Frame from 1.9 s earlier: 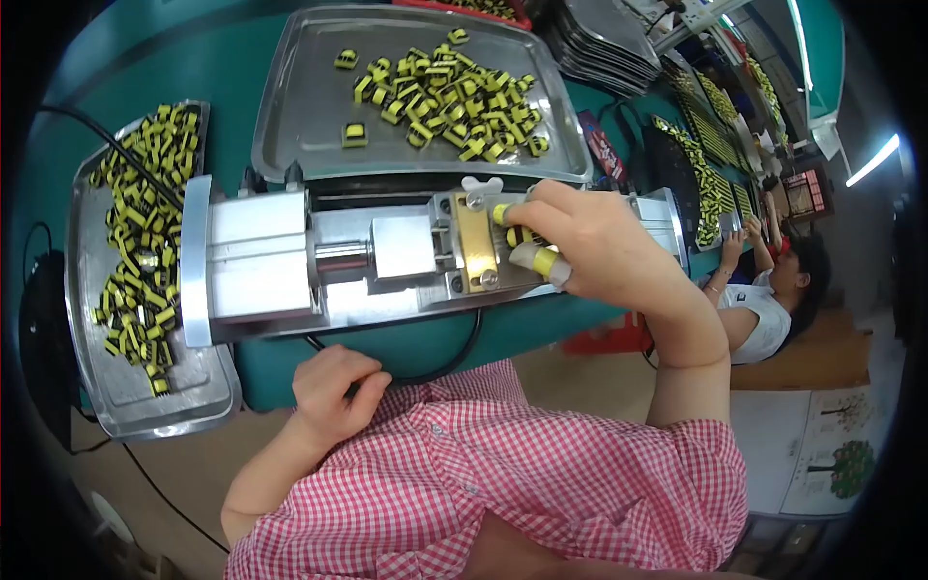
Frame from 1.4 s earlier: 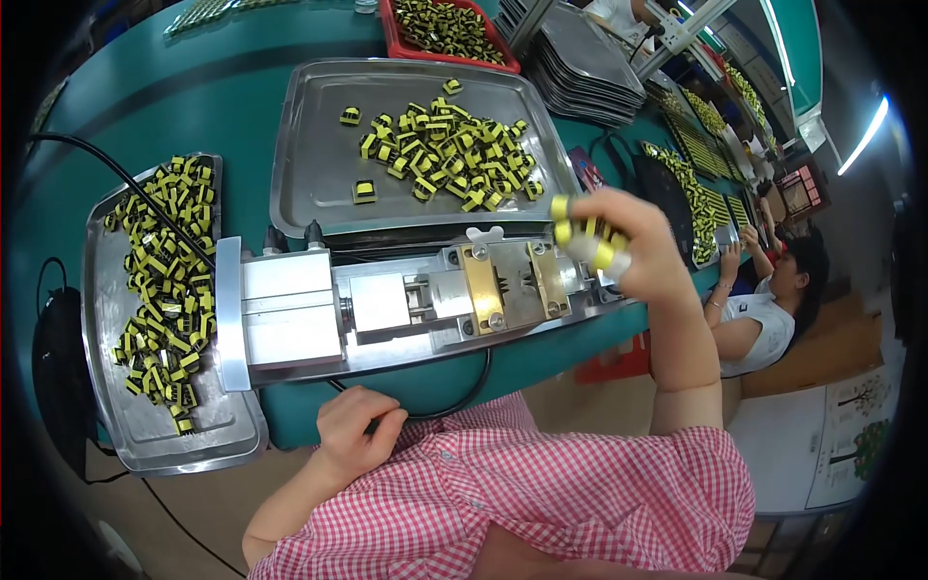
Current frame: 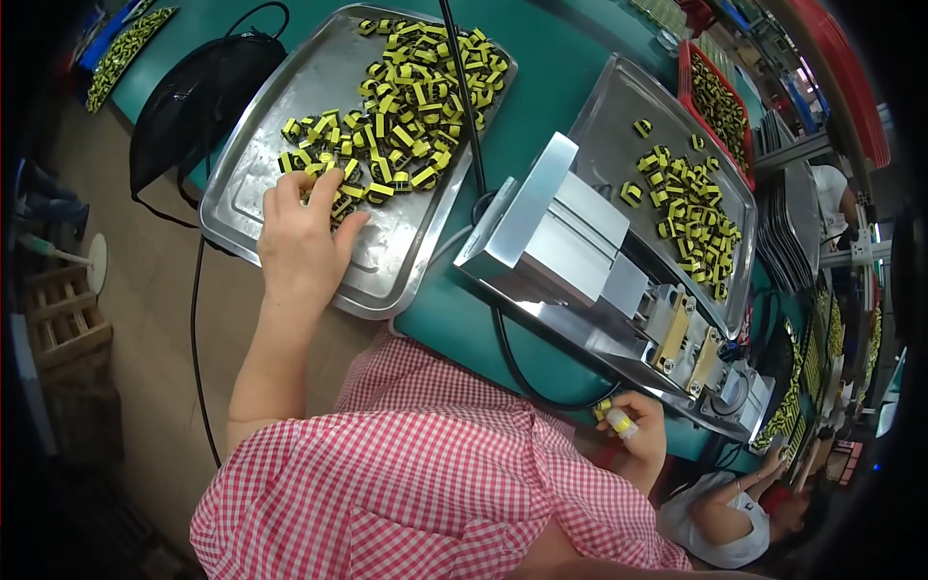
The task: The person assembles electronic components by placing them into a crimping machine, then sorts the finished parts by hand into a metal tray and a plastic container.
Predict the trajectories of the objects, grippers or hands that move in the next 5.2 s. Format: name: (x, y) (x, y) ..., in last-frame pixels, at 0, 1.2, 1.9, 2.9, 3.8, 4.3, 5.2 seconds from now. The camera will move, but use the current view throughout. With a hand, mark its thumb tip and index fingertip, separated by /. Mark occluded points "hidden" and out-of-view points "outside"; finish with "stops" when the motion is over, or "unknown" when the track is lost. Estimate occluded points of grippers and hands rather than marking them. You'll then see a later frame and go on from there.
handful of yellow and black components: (334, 203) (348, 217) (354, 230) (385, 308) (535, 408) stops
yellow and black component: hidden hidden hidden hidden hidden (575, 407) (615, 409)
left hand: (357, 218)/(338, 176) (362, 229)/(347, 201) (366, 242)/(359, 210) (327, 262)/(387, 274) (545, 408)/(566, 398) (547, 418)/(553, 409) (550, 380)/(564, 389)

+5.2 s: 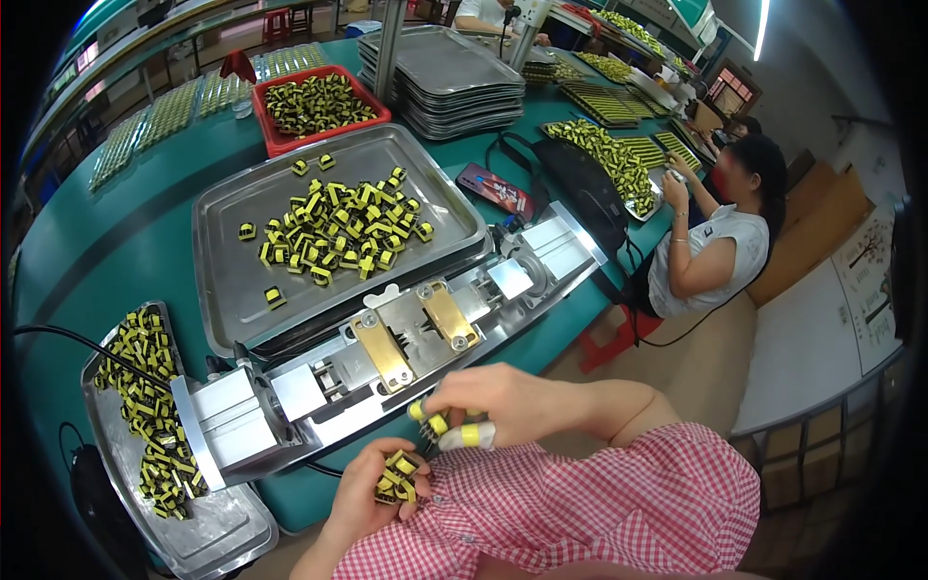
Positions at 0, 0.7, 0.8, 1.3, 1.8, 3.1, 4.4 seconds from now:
yellow and black component: (435, 426) (440, 315) (431, 320) (422, 326) (425, 314) hidden hidden
yellow and black component: hidden (408, 462) (408, 459) (417, 452) (403, 443) (434, 390) (425, 322)
left hand: (384, 458)/(407, 445) (394, 463)/(418, 444) (395, 462)/(416, 441) (408, 460)/(425, 438) (389, 447)/(408, 441) (351, 444)/(395, 440) (404, 450)/(430, 458)
right hand: (453, 441)/(431, 409) (459, 324)/(433, 298) (452, 327)/(429, 305) (455, 338)/(431, 323) (435, 327)/(417, 294) (453, 413)/(429, 370) (450, 334)/(437, 318)

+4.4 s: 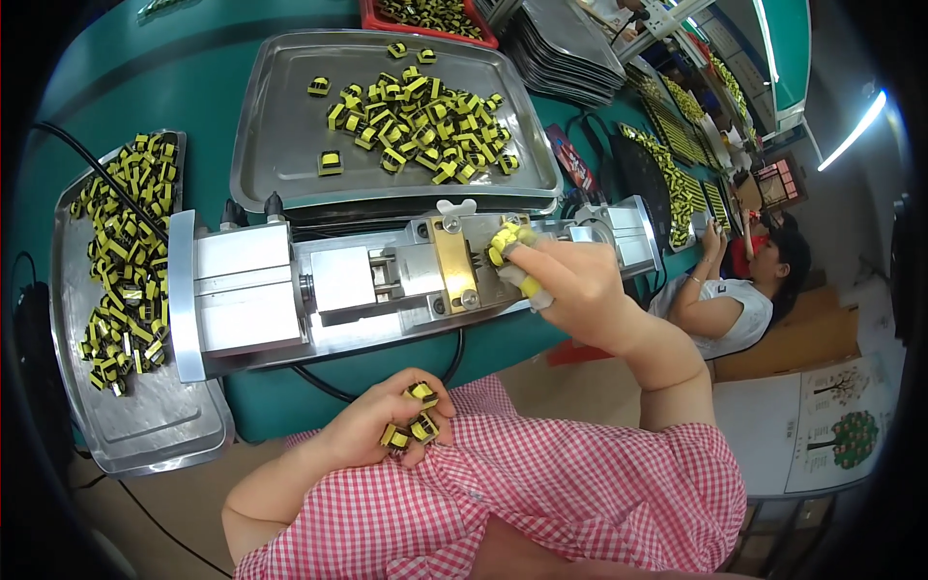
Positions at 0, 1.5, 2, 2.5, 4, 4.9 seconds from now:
handful of yellow and black components: (410, 423) (401, 397) (414, 420) (412, 433) (413, 402) (399, 418)
yellow and black component: (422, 393) (421, 382) (501, 298) (505, 250) hidden hidden
yellow and black component: hidden hidden hidden hidden (425, 392) (436, 412)
left hand: (418, 385)/(439, 401) (418, 387)/(422, 380) (422, 395)/(436, 376) (428, 384)/(453, 387) (422, 406)/(426, 374) (443, 439)/(428, 399)
right hand: (515, 277)/(516, 255) (486, 362)/(485, 310) (509, 327)/(512, 283) (526, 267)/(520, 238) (568, 295)/(534, 283) (462, 428)/(430, 396)

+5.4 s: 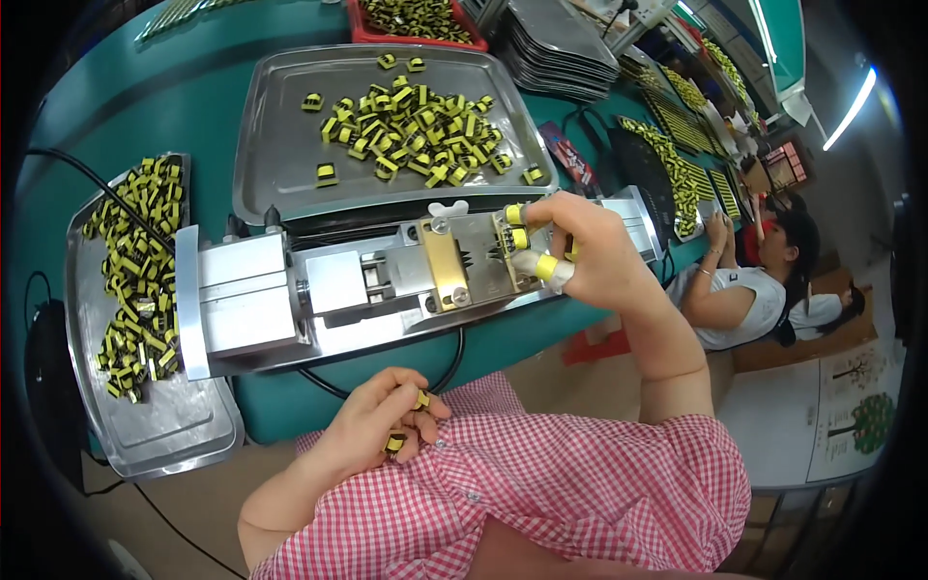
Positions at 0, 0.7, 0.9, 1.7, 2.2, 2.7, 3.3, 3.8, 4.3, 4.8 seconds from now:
handful of yellow and black components: (405, 429) (405, 424) (415, 424) (421, 407) hidden hidden hidden hidden hidden hidden
yellow and black component: (519, 239) (487, 255) (488, 255) (483, 256) (530, 167) hidden hidden hidden hidden hidden
yellow and black component: (420, 400) (416, 394) (429, 395) (426, 402) (418, 403) (411, 381) (421, 373) (437, 367) (451, 360) (509, 248)
yellow and black component: hidden hidden hidden hidden hidden hidden (388, 408) (401, 419) (395, 428) (390, 437)
left hand: (411, 384)/(426, 385) (417, 389)/(441, 384) (430, 400)/(447, 385) (428, 422)/(430, 392) (411, 410)/(427, 390) (412, 401)/(412, 363) (432, 392)/(421, 354) (414, 364)/(430, 360) (432, 377)/(435, 363) (394, 361)/(427, 393)
right hand: (526, 266)/(527, 221) (508, 271)/(503, 245) (507, 273)/(502, 251) (499, 281)/(490, 244) (530, 182)/(518, 155) (505, 115)/(496, 74) (482, 385)/(478, 329) (457, 383)/(458, 349) (465, 376)/(454, 335) (524, 263)/(518, 228)

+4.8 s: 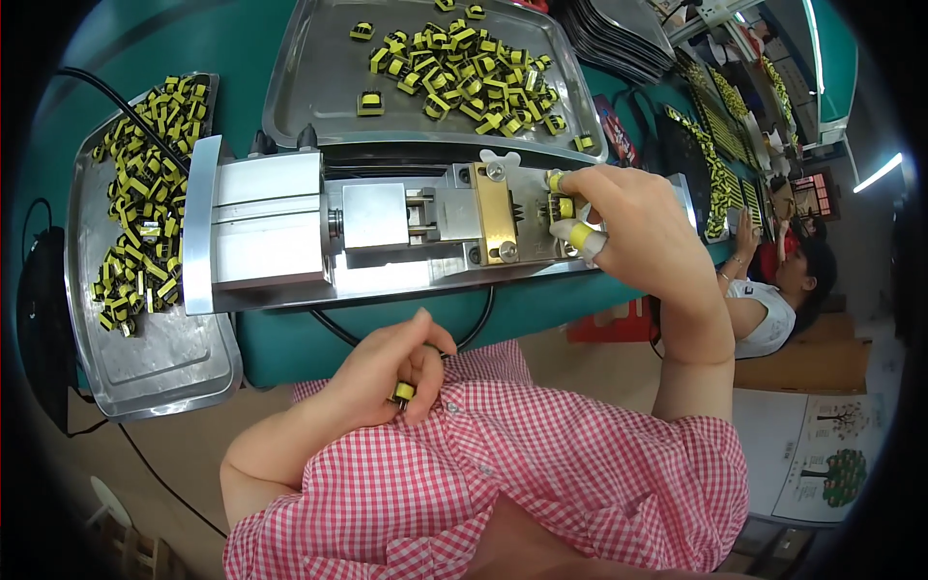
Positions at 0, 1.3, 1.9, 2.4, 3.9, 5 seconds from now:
yellow and black component: (561, 209) (537, 209) (526, 210) (551, 200) hidden hidden
yellow and black component: (403, 393) (453, 357) (470, 361) (455, 343) (541, 211) (604, 137)
left hand: (420, 310)/(449, 349) (465, 372)/(480, 339) (472, 382)/(486, 341) (453, 367)/(462, 324) (403, 363)/(398, 340) (371, 347)/(366, 339)
right hand: (573, 227)/(575, 189) (556, 236)/(556, 212) (554, 244)/(545, 216) (566, 213)/(567, 171) (557, 234)/(562, 204) (598, 162)/(593, 115)

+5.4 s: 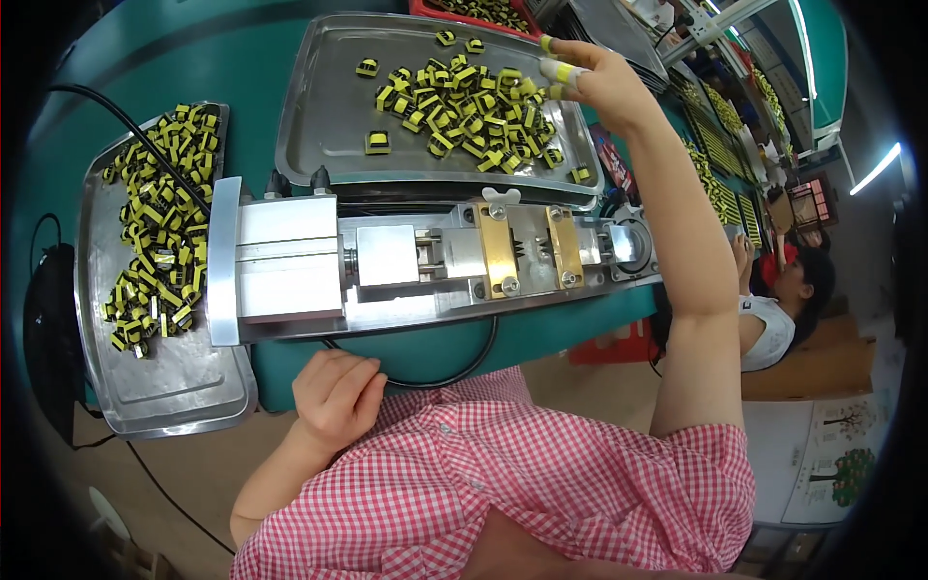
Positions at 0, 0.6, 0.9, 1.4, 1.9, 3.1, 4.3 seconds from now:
handful of yellow and black components: hidden (124, 343) (124, 343) (130, 354) (130, 374) (141, 373) (109, 385)
left hand: (376, 371)/(373, 364) (272, 371)/(251, 361) (155, 350)/(104, 302) (160, 363)/(120, 321) (156, 365)/(126, 338) (155, 362)/(135, 357) (84, 361)/(91, 343)
right hand: (546, 65)/(544, 47) (559, 377)/(543, 357) (537, 361)/(525, 347) (531, 350)/(523, 338) (530, 345)/(522, 337) (527, 341)/(518, 335) (523, 334)/(520, 330)

